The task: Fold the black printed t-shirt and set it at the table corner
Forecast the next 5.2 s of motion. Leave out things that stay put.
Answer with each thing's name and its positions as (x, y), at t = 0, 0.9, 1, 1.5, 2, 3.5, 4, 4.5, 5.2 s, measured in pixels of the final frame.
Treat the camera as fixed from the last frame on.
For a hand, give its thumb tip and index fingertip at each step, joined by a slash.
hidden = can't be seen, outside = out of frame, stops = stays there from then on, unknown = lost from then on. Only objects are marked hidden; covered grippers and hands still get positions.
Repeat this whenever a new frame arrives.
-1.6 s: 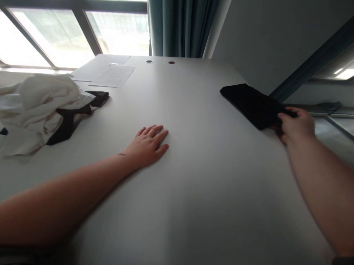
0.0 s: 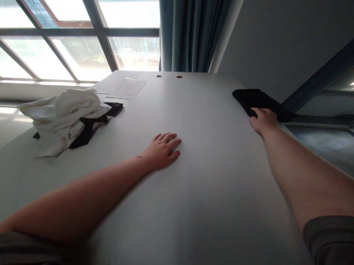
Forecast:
left hand: (176, 152)/(180, 141) (185, 146)/(188, 138) (184, 146)/(186, 137) (169, 144)/(171, 135) (169, 139)/(171, 132) (174, 143)/(177, 136) (170, 145)/(174, 138) stops
right hand: (253, 115)/(252, 109) (256, 120)/(258, 118) (256, 123)/(258, 117) (235, 138)/(231, 131) (221, 138)/(216, 133) (200, 144)/(196, 140) (206, 149)/(200, 140) stops

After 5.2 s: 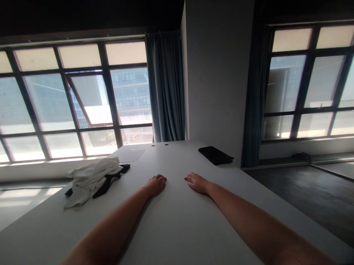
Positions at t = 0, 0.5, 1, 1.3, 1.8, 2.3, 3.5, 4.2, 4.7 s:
white garment: (91, 177) (91, 177) (91, 177) (91, 177) (91, 177) (91, 177) hidden (115, 174) (122, 175)
crumpled black garment: (107, 183) (107, 183) (107, 183) (107, 183) (107, 183) (107, 183) (107, 183) (90, 191) (103, 195)

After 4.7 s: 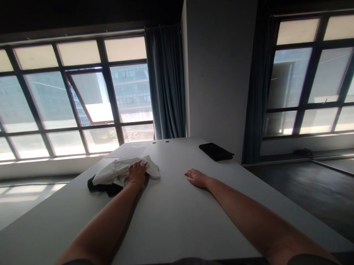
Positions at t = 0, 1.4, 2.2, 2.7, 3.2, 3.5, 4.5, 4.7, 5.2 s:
white garment: (124, 170) (146, 175) (145, 174) (174, 166) (192, 169) (190, 169) stops
crumpled black garment: (106, 188) (115, 179) (115, 179) (115, 179) (126, 175) (126, 175) (112, 175) (109, 175) (107, 177)
left hand: (144, 173)/(147, 164) (161, 184)/(166, 179) (166, 180)/(164, 174) (162, 172)/(170, 162) (157, 178)/(157, 175) (157, 177)/(157, 174) (136, 174)/(138, 171) (133, 174)/(135, 172) (142, 175)/(144, 172)
right hand: (187, 179)/(184, 174) (168, 195)/(167, 177) (173, 177)/(177, 179) (196, 154)/(199, 158) (209, 160)/(209, 165) (202, 164)/(204, 168) stops

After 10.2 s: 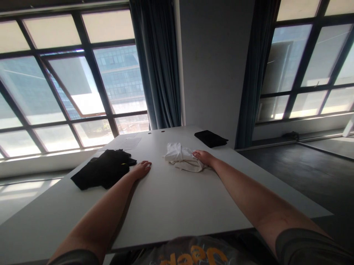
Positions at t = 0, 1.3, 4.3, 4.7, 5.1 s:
white garment: (184, 158) (172, 175) stops
left hand: (149, 167)/(151, 164) (157, 165)/(157, 160) unknown
right hand: (193, 154)/(192, 155) (176, 166)/(178, 169) (180, 168)/(179, 167) stops

